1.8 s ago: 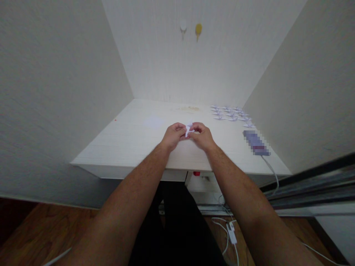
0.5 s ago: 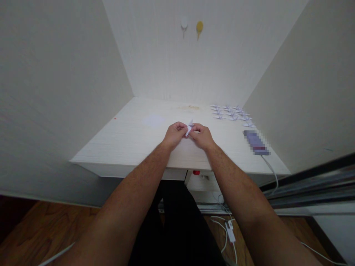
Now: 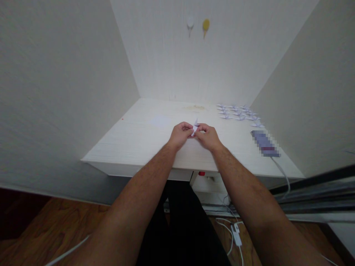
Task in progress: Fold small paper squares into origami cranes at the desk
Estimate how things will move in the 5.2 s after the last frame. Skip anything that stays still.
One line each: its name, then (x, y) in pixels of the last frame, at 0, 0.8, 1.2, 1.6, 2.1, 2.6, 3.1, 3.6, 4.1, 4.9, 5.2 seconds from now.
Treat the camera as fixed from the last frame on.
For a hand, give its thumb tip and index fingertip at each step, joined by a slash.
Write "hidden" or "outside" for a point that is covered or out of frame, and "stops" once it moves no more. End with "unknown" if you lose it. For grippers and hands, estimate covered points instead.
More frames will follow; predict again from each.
right hand: (196, 133)/(196, 134) (197, 131)/(198, 132) (201, 131)/(201, 131) (204, 125)/(204, 126) (201, 126)/(201, 127) (200, 127)/(199, 127) (198, 128)/(200, 129) (199, 130)/(198, 122) (196, 132)/(195, 131) stops

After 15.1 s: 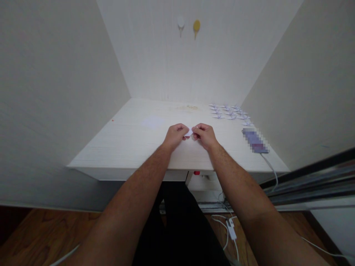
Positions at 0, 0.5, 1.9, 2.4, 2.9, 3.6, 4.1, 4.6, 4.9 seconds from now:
right hand: (192, 129)/(195, 132) (192, 129)/(194, 132) (191, 129)/(191, 125) (192, 130)/(190, 130) (190, 130)/(189, 130) (190, 131)/(191, 130) (191, 130)/(190, 131) (191, 131)/(188, 130) (190, 132)/(187, 133)

